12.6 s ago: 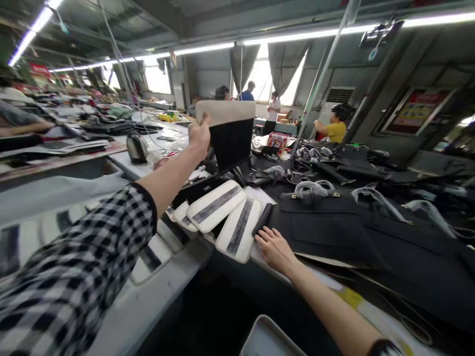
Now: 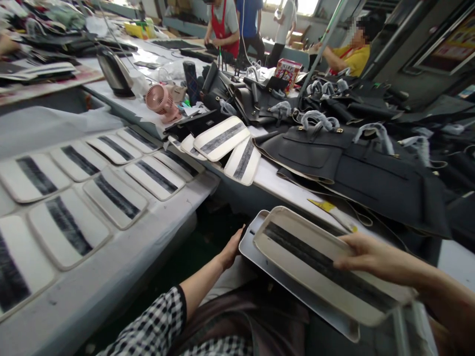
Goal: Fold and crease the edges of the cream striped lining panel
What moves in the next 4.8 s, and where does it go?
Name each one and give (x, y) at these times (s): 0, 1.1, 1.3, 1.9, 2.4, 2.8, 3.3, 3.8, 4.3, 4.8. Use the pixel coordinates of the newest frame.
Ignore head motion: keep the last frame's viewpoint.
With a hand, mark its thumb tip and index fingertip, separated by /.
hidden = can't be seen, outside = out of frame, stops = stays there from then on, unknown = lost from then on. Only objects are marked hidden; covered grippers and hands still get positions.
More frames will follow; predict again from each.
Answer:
cream striped lining panel with black divider: (330, 267) (304, 270) (306, 271) (311, 271) stops
right hand: (333, 265)/(329, 264) (277, 262)/(270, 241) (276, 262)/(271, 241) (272, 249)/(270, 235) (265, 248)/(262, 229) (264, 249)/(261, 230) (264, 250)/(261, 231) (264, 252)/(261, 232) (263, 251)/(261, 231) (264, 248)/(262, 228)

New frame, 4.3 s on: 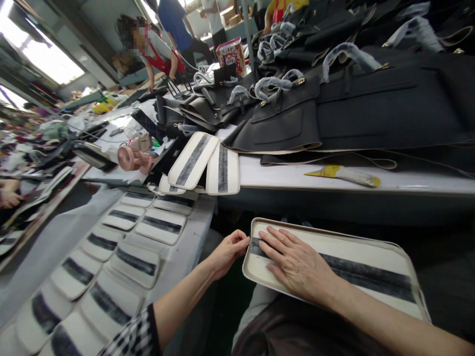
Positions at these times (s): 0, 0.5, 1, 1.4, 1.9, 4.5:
cream striped lining panel with black divider: (332, 270) (330, 267) (330, 267) (324, 266) (322, 270) (316, 260)
black handbag shell with white insert: (331, 276) (329, 272) (329, 273) (321, 270) (318, 273) hidden
left hand: (251, 238)/(245, 244) (257, 238)/(246, 240) (250, 240)/(247, 245) (252, 242)/(250, 232) (263, 246)/(271, 224) (418, 328)/(413, 280)
right hand: (268, 265)/(258, 243) (268, 261)/(258, 239) (269, 265)/(259, 242) (269, 268)/(260, 237) (275, 287)/(268, 230) unknown

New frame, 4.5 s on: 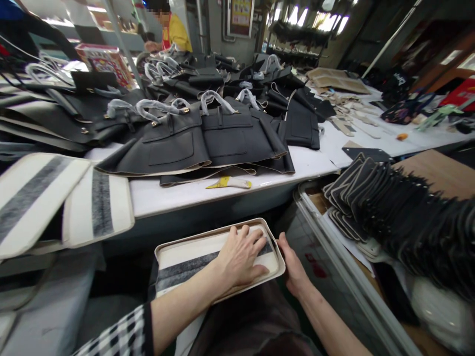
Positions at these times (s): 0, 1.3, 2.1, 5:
cream striped lining panel with black divider: (217, 262) (211, 266) (209, 267) (227, 244)
black handbag shell with white insert: hidden (210, 271) (207, 272) (222, 244)
left hand: (272, 271)/(267, 242) (268, 276)/(263, 242) (268, 275)/(271, 238) (238, 223)/(244, 222)

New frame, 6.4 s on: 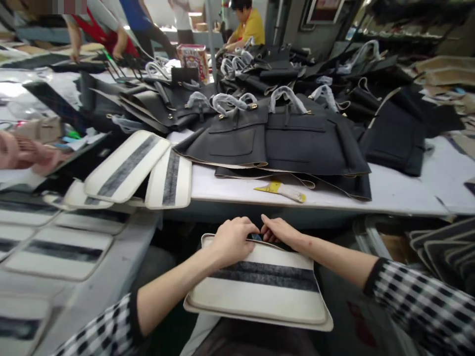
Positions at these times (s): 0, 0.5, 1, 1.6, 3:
cream striped lining panel with black divider: (258, 279) (258, 284) (253, 285) (245, 284) (255, 278)
black handbag shell with white insert: (258, 267) (257, 275) (251, 277) (243, 276) (254, 254)
left hand: (252, 242)/(261, 237) (239, 241)/(244, 244) (219, 243)/(223, 240) (215, 246)/(218, 240) (223, 245)/(219, 239)
right hand: (261, 215)/(263, 237) (251, 227)/(259, 244) (245, 236)/(250, 248) (219, 234)/(229, 247) (282, 249)/(271, 241)

